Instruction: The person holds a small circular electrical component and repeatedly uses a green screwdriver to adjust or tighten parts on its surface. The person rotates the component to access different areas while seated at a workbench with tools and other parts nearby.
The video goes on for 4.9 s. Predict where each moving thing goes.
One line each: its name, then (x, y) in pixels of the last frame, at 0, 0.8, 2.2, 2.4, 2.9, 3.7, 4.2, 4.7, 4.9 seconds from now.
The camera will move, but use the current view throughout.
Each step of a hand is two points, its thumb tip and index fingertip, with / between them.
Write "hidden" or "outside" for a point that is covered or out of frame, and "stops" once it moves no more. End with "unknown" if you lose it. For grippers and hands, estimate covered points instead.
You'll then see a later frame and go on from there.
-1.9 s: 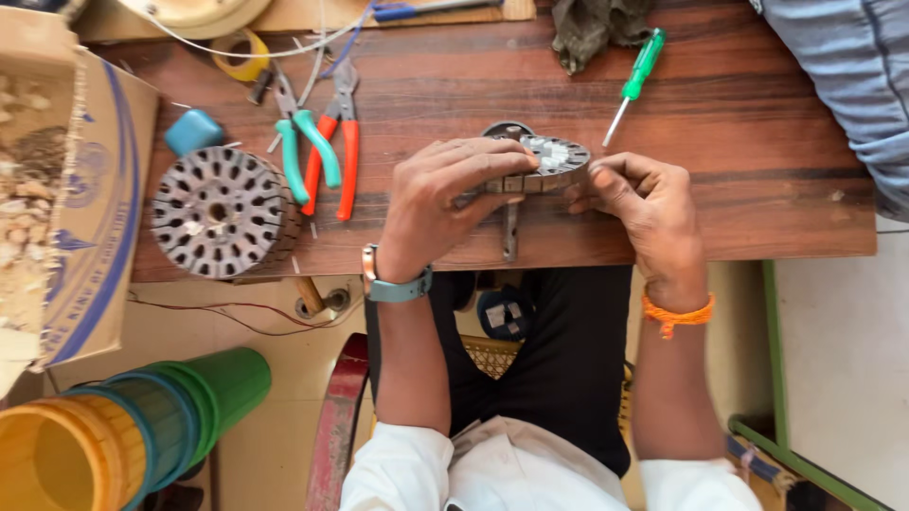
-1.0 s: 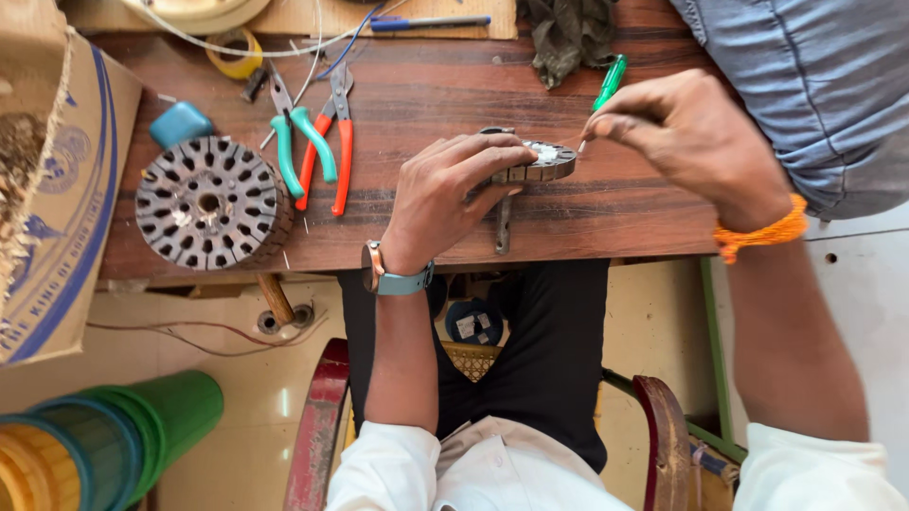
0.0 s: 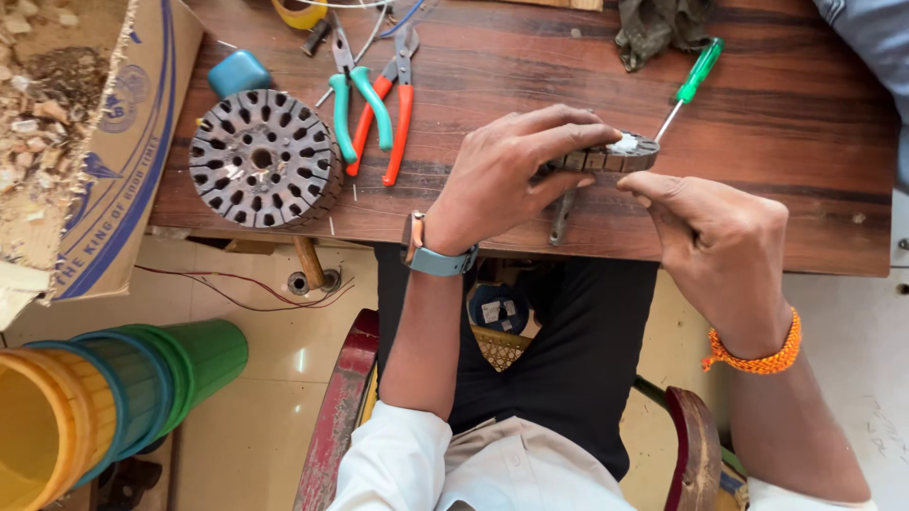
small slotted metal stator disc: (596, 150) (595, 155) (569, 140) (570, 135) (577, 129) (604, 135) (598, 131) (577, 143) (591, 140)
left hand: (585, 180)/(612, 129) (580, 181)/(602, 137) (575, 172)/(566, 170) (574, 168)/(568, 163) (583, 174)/(577, 167) (589, 155)/(613, 103) (578, 159)/(602, 106) (551, 167)/(581, 121) (562, 168)/(587, 117)
right hand: (651, 192)/(634, 174) (620, 221)/(591, 213) (626, 141)/(632, 145) (624, 115)/(628, 116) (619, 100)/(629, 98) (637, 66)/(674, 92) (635, 134)/(650, 132) (599, 146)/(609, 152) (617, 147)/(628, 160)

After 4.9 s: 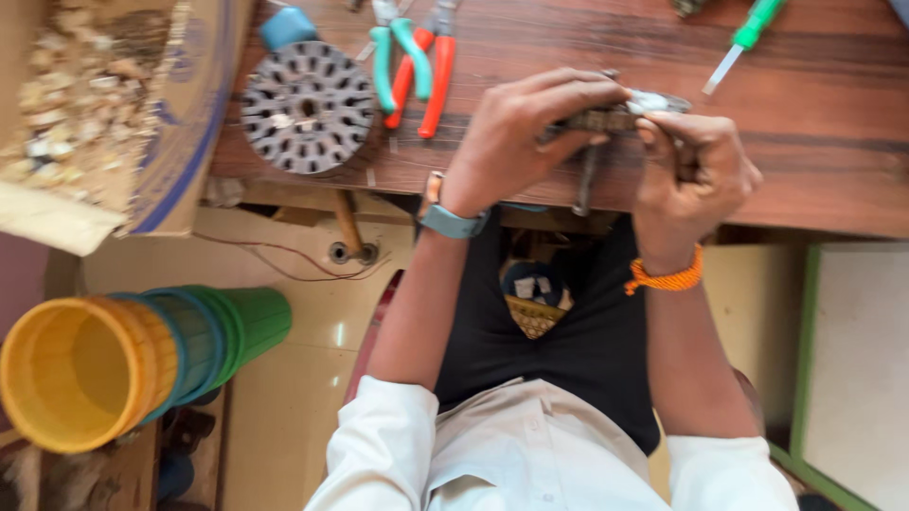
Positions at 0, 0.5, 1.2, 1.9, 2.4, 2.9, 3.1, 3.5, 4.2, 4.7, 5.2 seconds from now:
small slotted metal stator disc: (619, 111) (626, 104) (615, 56) (599, 29) (624, 58) (594, 21) (584, 21) (574, 31) (574, 31) (574, 31) (584, 40)
left hand: (591, 140)/(615, 87) (599, 134)/(629, 79) (597, 81)/(625, 25) (577, 82)/(604, 23) (600, 117)/(640, 48) (579, 72)/(601, 14) (573, 78)/(591, 11) (568, 85)/(608, 42) (583, 139)/(608, 101) (594, 99)/(590, 81) (586, 69)/(580, 64)
right hand: (648, 118)/(660, 131) (650, 129)/(662, 134) (608, 121)/(611, 121) (593, 120)/(602, 123) (614, 135)/(628, 135) (617, 127)/(620, 130) (600, 124)/(599, 118) (600, 128)/(594, 119) (604, 158)/(594, 140) (609, 80)/(625, 81) outside

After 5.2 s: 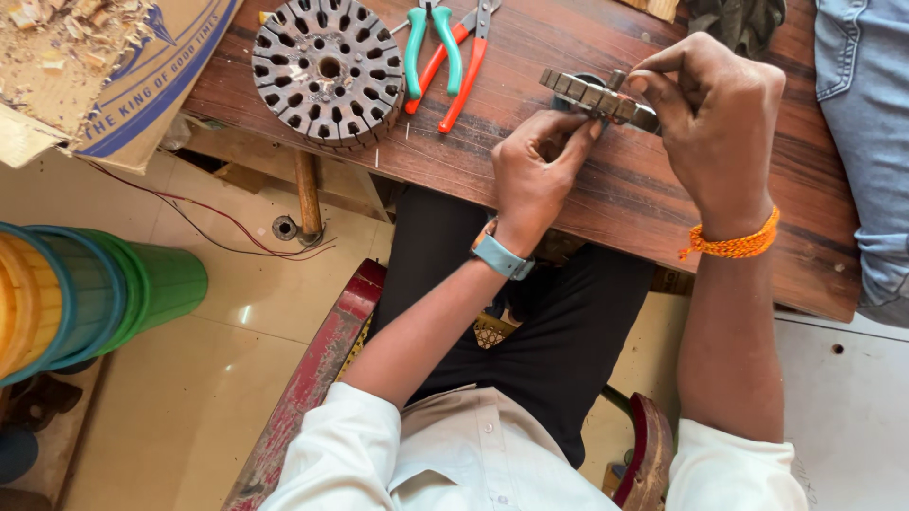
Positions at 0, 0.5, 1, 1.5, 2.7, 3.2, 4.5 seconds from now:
small slotted metal stator disc: (602, 99) (629, 113) (642, 106) (678, 105) (678, 105) (681, 100) (632, 91)
left hand: (593, 123)/(587, 117) (611, 138)/(633, 87) (617, 132)/(635, 85) (587, 181)/(620, 161) (629, 137)/(651, 88) (628, 125)/(653, 78) (615, 132)/(610, 137)
right hand: (648, 62)/(653, 72) (665, 55)/(666, 57) (668, 123)/(674, 125) (602, 191)/(612, 187) (685, 58)/(680, 52) (676, 126)/(676, 120) (686, 62)/(685, 59)

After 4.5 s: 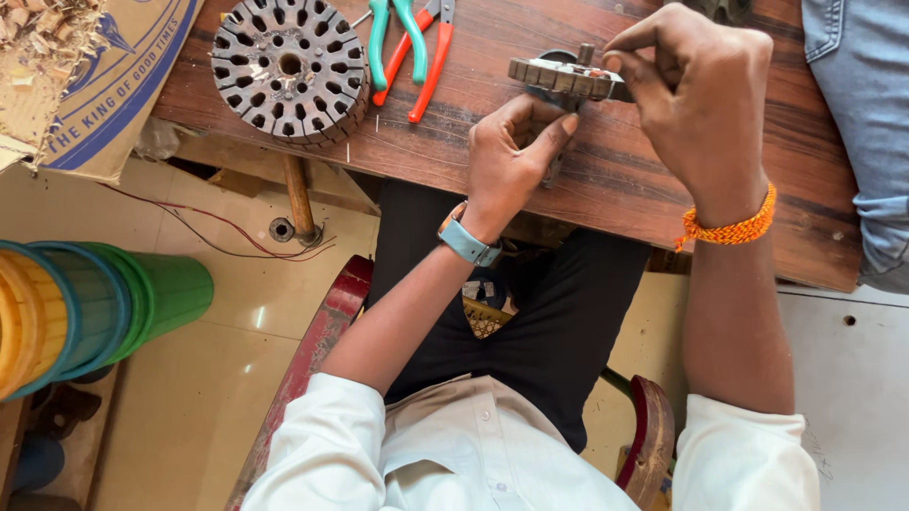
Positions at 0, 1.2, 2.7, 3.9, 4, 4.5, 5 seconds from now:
small slotted metal stator disc: (572, 80) (600, 89) (611, 89) (584, 81) (584, 81) (591, 80) (614, 88)
thin copper wire: hidden hidden hidden hidden hidden (614, 38) (657, 48)
left hand: (569, 120)/(565, 125) (579, 108)/(606, 63) (591, 107)/(617, 55) (577, 146)/(572, 136) (581, 138)/(572, 133) (577, 105)/(571, 102) (598, 107)/(619, 56)
right hand: (622, 48)/(620, 45) (591, 148)/(595, 140) (659, 22)/(660, 19) (638, 135)/(639, 145) (640, 100)/(648, 101) (645, 1)/(641, 16) (709, 16)/(713, 27)

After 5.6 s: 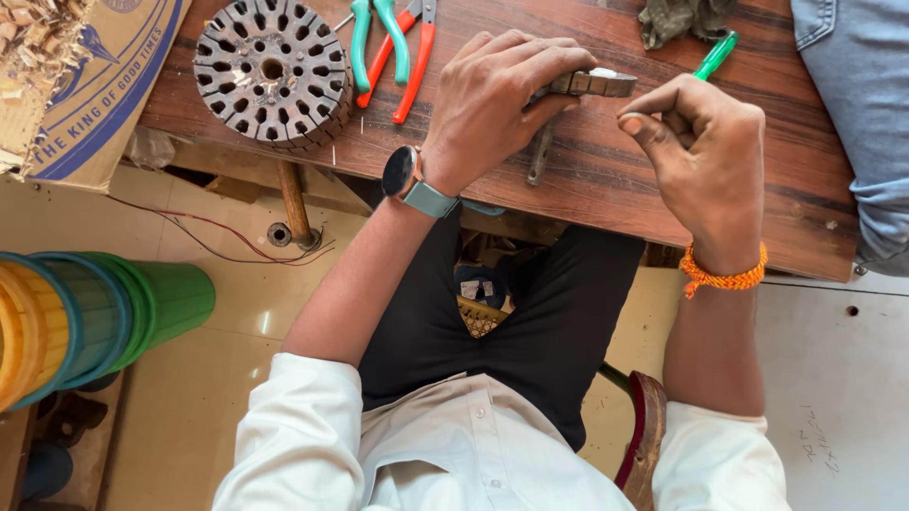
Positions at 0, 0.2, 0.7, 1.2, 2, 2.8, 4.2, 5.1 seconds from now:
left hand: (573, 99)/(586, 52) (570, 102)/(585, 53) (569, 102)/(588, 52) (548, 151)/(558, 136) (560, 109)/(551, 108) (574, 99)/(589, 56) (540, 139)/(549, 127) (558, 94)/(551, 86)
right hand: (626, 115)/(633, 114) (632, 101)/(639, 103) (597, 147)/(592, 141) (600, 188)/(595, 181) (603, 3)/outside (649, 99)/(666, 94) (570, 179)/(577, 170) outside

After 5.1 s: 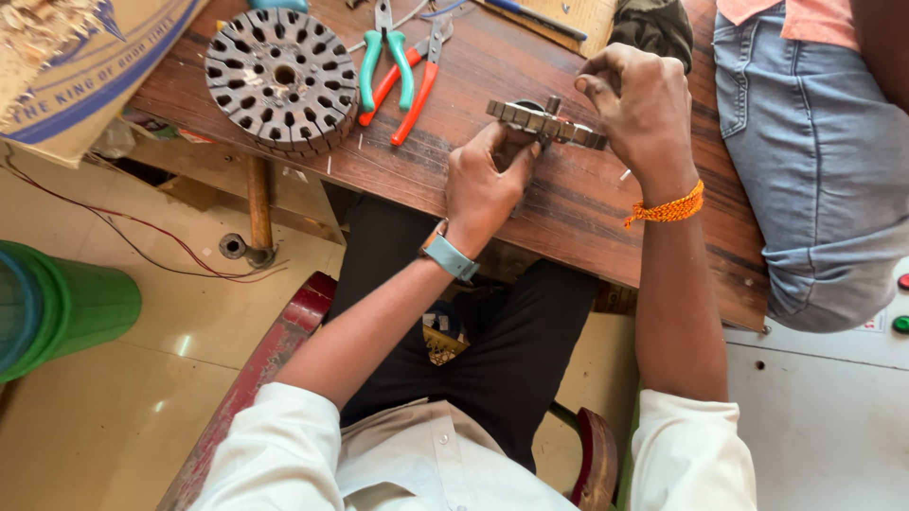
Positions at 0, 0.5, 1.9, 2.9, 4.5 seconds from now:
left hand: (534, 145)/(529, 138) (549, 148)/(565, 109) (555, 147)/(569, 110) (502, 179)/(539, 166) unknown
right hand: (582, 77)/(591, 68) (629, 82)/(623, 79) (558, 184)/(562, 177) (533, 228)/(538, 222) (671, 265)/(655, 271)

